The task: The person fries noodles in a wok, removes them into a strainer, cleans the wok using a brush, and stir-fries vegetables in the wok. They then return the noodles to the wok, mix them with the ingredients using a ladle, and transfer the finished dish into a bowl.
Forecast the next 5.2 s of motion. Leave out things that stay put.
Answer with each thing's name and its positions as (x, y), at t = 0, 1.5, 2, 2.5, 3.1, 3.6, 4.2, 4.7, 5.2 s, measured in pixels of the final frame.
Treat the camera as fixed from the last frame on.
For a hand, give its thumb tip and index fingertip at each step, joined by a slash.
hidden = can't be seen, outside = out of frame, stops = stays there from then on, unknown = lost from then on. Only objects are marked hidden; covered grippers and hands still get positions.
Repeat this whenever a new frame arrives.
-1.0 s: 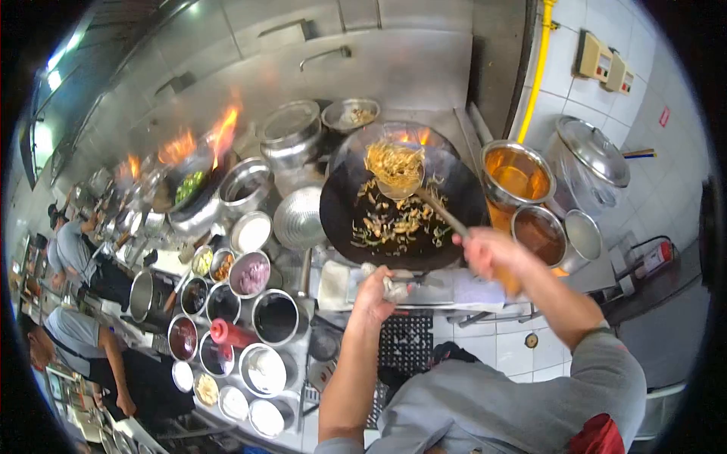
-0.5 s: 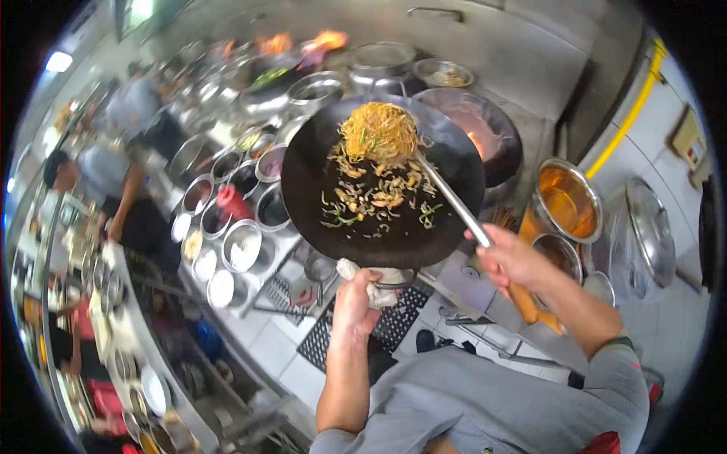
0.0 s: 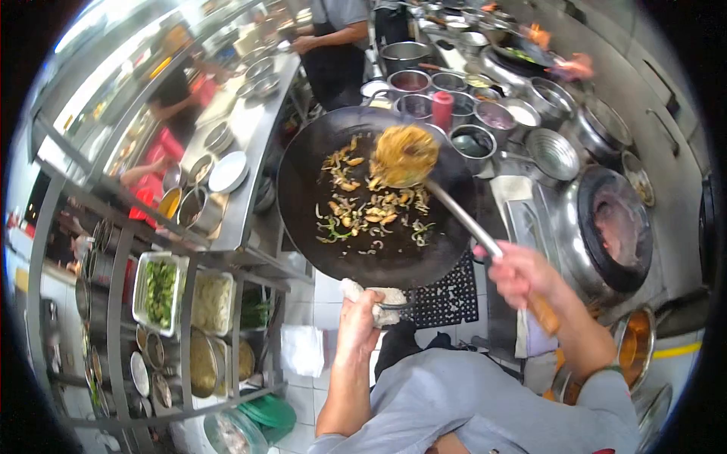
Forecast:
black wok: (376, 196) (268, 224) (268, 220) (268, 221) (272, 273) (298, 325) (312, 353) (305, 352) (319, 363)
metal ladle with wooden handle: (460, 213) (274, 128) (261, 133) (272, 142) (299, 232) (309, 262) (334, 307) (303, 291) (327, 303)
white cloth: (377, 302) (330, 266) (336, 250) (337, 243) (357, 272) (377, 307) (381, 330) (379, 320) (397, 344)
portion of fried noodles: (404, 153) (224, 147) (234, 156) stops
stir-fried meat and vegetables: (369, 204) (267, 225) (268, 220) (266, 221) (274, 271) (310, 327) (313, 382) (276, 329) (306, 365)
left hand: (373, 296)/(371, 281) (323, 263)/(322, 261) (328, 247)/(321, 250) (329, 243)/(324, 245) (349, 271)/(341, 279) (371, 305)/(361, 313) (372, 326)/(364, 336) (370, 317)/(362, 327) (388, 348)/(381, 354)
right hand: (490, 261)/(472, 255) (299, 116)/(290, 128) (282, 135)/(276, 133) (329, 138)/(311, 135) (333, 183)/(309, 196) (340, 211)/(317, 227) (349, 250)/(349, 268) (335, 261)/(321, 269) (344, 254)/(338, 271)

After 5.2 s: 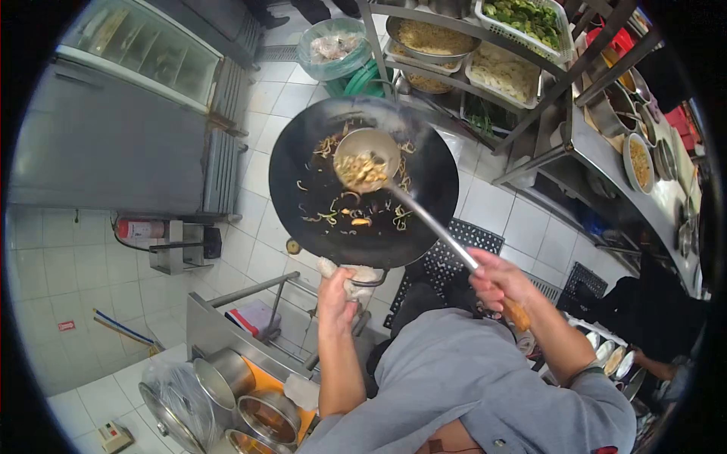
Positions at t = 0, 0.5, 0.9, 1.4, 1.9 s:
black wok: (363, 183) (353, 174) (381, 175) (467, 155) (549, 188)
metal ladle with wooden handle: (432, 222) (409, 240) (469, 219) (641, 184) (637, 174)
white cloth: (352, 279) (358, 251) (357, 280) (374, 240) (461, 236)
stir-fried meat and vegetables: (362, 170) (325, 195) (412, 140) (636, 110) (628, 109)
left hand: (351, 269)/(350, 256) (366, 247)/(352, 237) (357, 276)/(360, 272) (375, 234)/(388, 221) (469, 235)/(474, 222)
right hand: (477, 273)/(464, 251) (470, 275)/(447, 261) (512, 279)/(497, 257) (624, 223)/(633, 209) (629, 213)/(637, 198)

